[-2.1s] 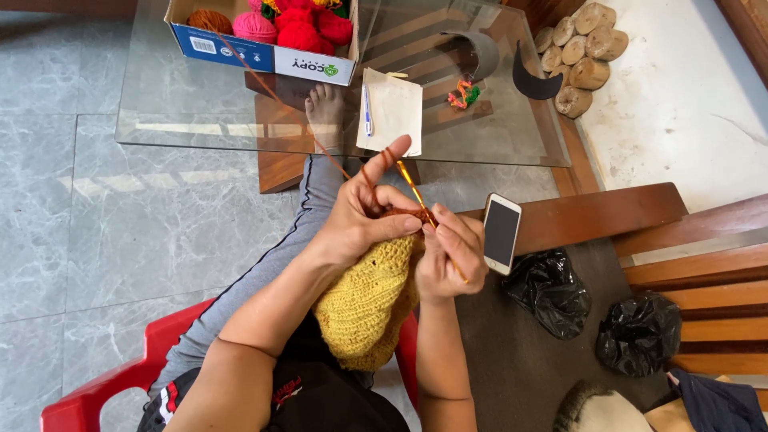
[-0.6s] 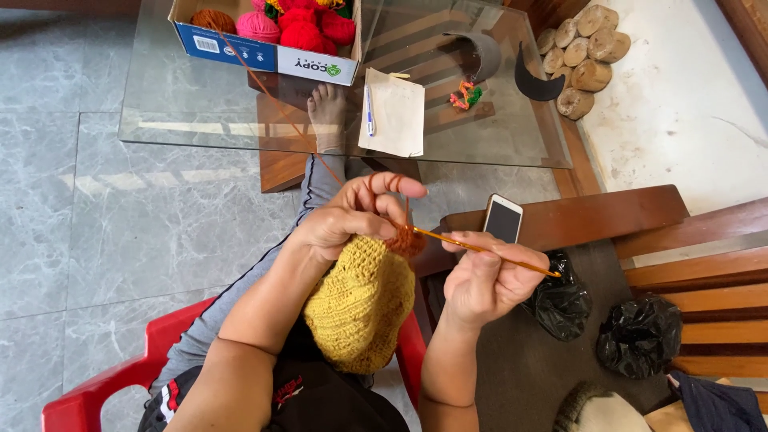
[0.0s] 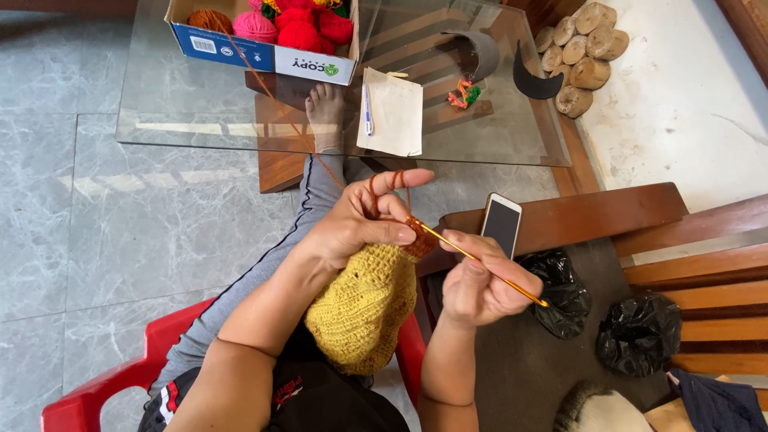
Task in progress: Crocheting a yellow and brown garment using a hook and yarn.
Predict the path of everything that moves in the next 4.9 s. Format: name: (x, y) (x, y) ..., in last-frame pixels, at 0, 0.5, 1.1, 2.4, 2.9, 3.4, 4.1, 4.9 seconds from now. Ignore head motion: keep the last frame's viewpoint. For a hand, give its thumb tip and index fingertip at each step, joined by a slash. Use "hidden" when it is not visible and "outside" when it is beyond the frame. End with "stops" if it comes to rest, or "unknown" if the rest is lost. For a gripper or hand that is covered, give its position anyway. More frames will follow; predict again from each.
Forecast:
gold crochet hook: (478, 262) (478, 244) (495, 242) (450, 234) (475, 225) (480, 246) (487, 239) (481, 247)
yellow and brown crocheted garment: (364, 300) (366, 300) (387, 306) (372, 295) (372, 299) stops
left hand: (414, 238)/(424, 176) (416, 241)/(424, 182) (402, 194)/(397, 190) (428, 234)/(425, 161) (416, 236)/(422, 188) (408, 222)/(416, 187) (406, 226)/(418, 194) (408, 219)/(418, 199)
right hand: (476, 264)/(488, 268) (483, 245)/(494, 242) (511, 239)/(517, 235) (442, 236)/(460, 251) (501, 225)/(500, 223) (496, 246)/(501, 247) (504, 237)/(505, 238) (478, 237)/(489, 246)

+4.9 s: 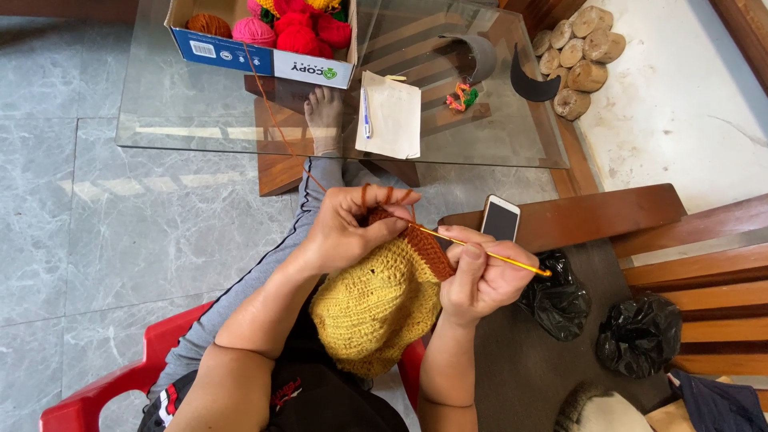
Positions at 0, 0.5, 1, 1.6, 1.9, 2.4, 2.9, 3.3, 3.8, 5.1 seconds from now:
gold crochet hook: (479, 248) (443, 258) (454, 252) (459, 228) (437, 230) (473, 252) (459, 227) (495, 233) (444, 242) (439, 235)
yellow and brown crocheted garment: (376, 302) (373, 303) (368, 295) (371, 301) (371, 301) (364, 300) (368, 302) (392, 299) (370, 302) (368, 303)
left hand: (407, 222)/(416, 201) (416, 205)/(418, 188) (407, 217)/(406, 188) (427, 238)/(419, 164) (425, 222)/(391, 140) (406, 224)/(402, 157) (422, 242)/(418, 166) (399, 225)/(378, 232) (424, 232)/(381, 137) (424, 238)/(410, 151)
right hand: (476, 239)/(487, 248) (430, 241)/(443, 252) (449, 254)/(458, 260) (463, 230)/(477, 231) (425, 225)/(440, 237) (478, 255)/(486, 257) (468, 232)/(472, 230) (523, 233)/(521, 232) (435, 242)/(449, 247) (430, 231)/(446, 237)

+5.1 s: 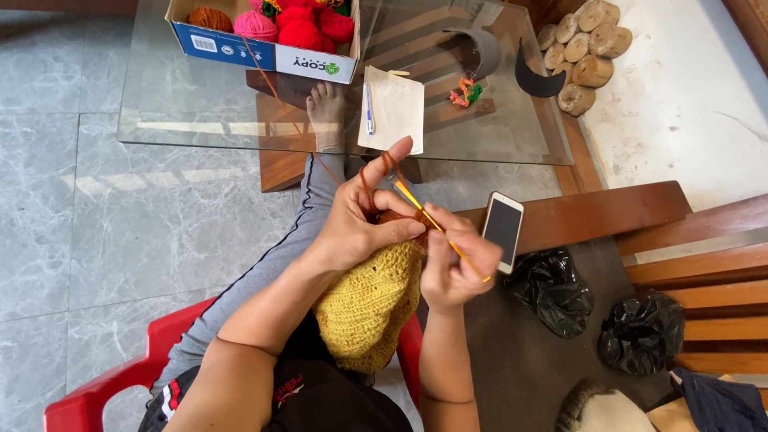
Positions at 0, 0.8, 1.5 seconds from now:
gold crochet hook: (442, 232) (488, 241) (419, 227)
left hand: (426, 235)/(413, 147) (406, 230)/(418, 170) (399, 213)/(404, 154)
right hand: (432, 227)/(449, 234) (497, 242)/(492, 237) (415, 232)/(421, 233)

